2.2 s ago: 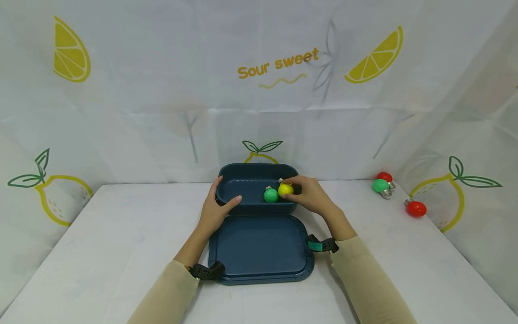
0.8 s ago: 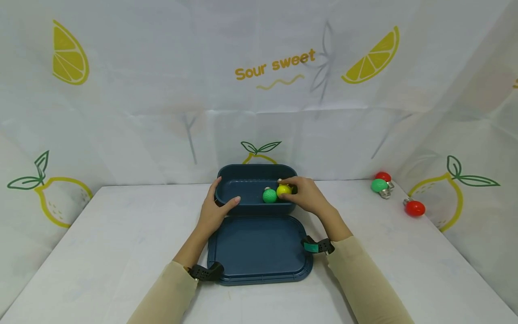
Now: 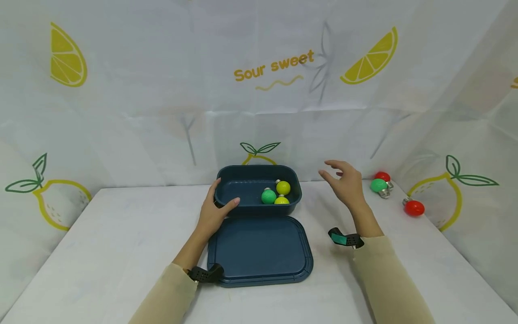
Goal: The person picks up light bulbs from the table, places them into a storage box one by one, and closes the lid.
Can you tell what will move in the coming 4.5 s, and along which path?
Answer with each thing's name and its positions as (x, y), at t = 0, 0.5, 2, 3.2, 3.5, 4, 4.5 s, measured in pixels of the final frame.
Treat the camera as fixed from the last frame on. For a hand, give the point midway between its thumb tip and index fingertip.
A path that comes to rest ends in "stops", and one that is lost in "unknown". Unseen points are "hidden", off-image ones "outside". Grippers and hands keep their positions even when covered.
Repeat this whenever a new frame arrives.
green light bulb: (378, 186) (378, 184) (364, 190) (319, 170) (305, 169) (300, 176) (294, 183)
right hand: (330, 168) (375, 175) (369, 188) (324, 167) (308, 166) (303, 173) (297, 182)

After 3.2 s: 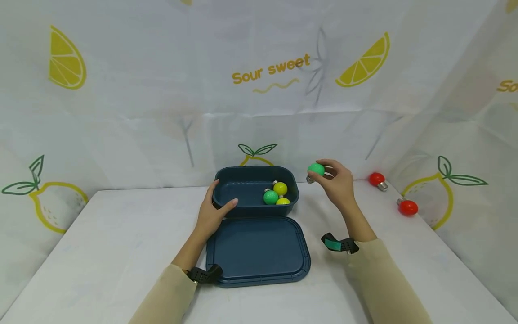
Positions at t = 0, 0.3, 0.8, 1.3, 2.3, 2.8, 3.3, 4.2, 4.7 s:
green light bulb: (316, 171) (302, 170) (297, 177) (292, 184) (287, 191) stops
right hand: (320, 168) (305, 167) (300, 174) (294, 182) (288, 190) (293, 183) (331, 178) (401, 192) (410, 199)

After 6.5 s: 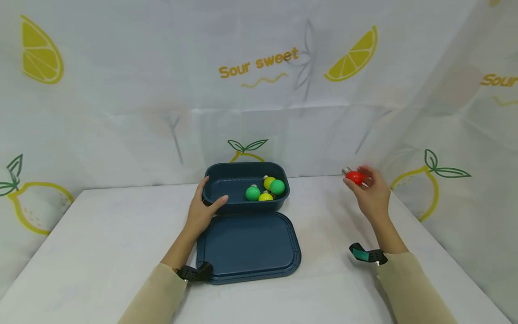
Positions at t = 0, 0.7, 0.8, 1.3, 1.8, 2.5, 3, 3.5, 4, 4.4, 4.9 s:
red light bulb: (355, 177) (298, 152) (291, 150) (279, 160) (268, 175) (266, 183) (266, 183) (268, 187) stops
right hand: (359, 174) (303, 151) (298, 150) (283, 160) (271, 174) (267, 183) (266, 183) (271, 176) (317, 160) (352, 166) (367, 172)

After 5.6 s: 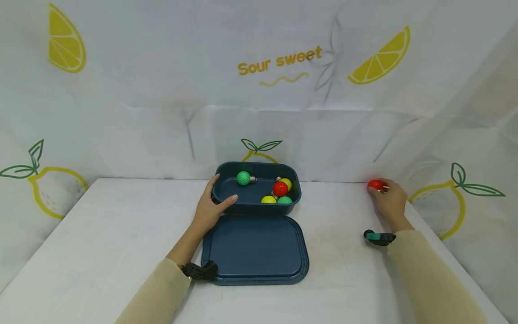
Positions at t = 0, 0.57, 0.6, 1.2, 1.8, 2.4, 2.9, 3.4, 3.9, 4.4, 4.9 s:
red light bulb: (376, 185) (350, 187) (348, 187) (314, 190) (313, 187) (318, 175) (303, 177) (291, 184) (289, 186) (286, 191) (286, 190)
right hand: (383, 184) (358, 187) (356, 187) (319, 189) (320, 185) (324, 171) (306, 176) (294, 184) stops

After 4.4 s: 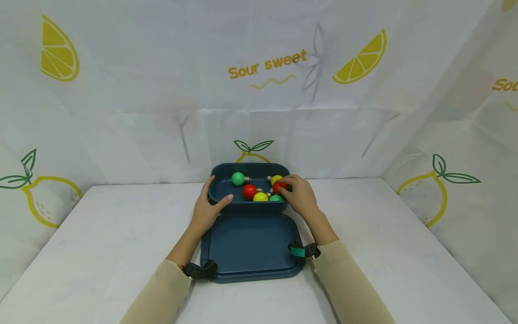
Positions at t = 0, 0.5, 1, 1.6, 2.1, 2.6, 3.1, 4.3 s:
dark blue box lid: (253, 246) (253, 246) (253, 246) (253, 246) (253, 246) (252, 246) (249, 235) (256, 190)
right hand: (284, 186) (286, 184) (306, 173) (308, 211) (300, 242) (299, 243) (297, 230) (321, 176)

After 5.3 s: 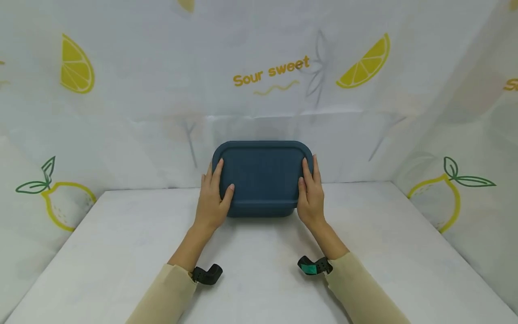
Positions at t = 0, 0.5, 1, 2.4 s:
dark blue box lid: (262, 175) (259, 189) (258, 191) (257, 187)
left hand: (233, 172) (233, 185) (230, 187) (227, 184)
right hand: (308, 169) (296, 181) (292, 183) (295, 180)

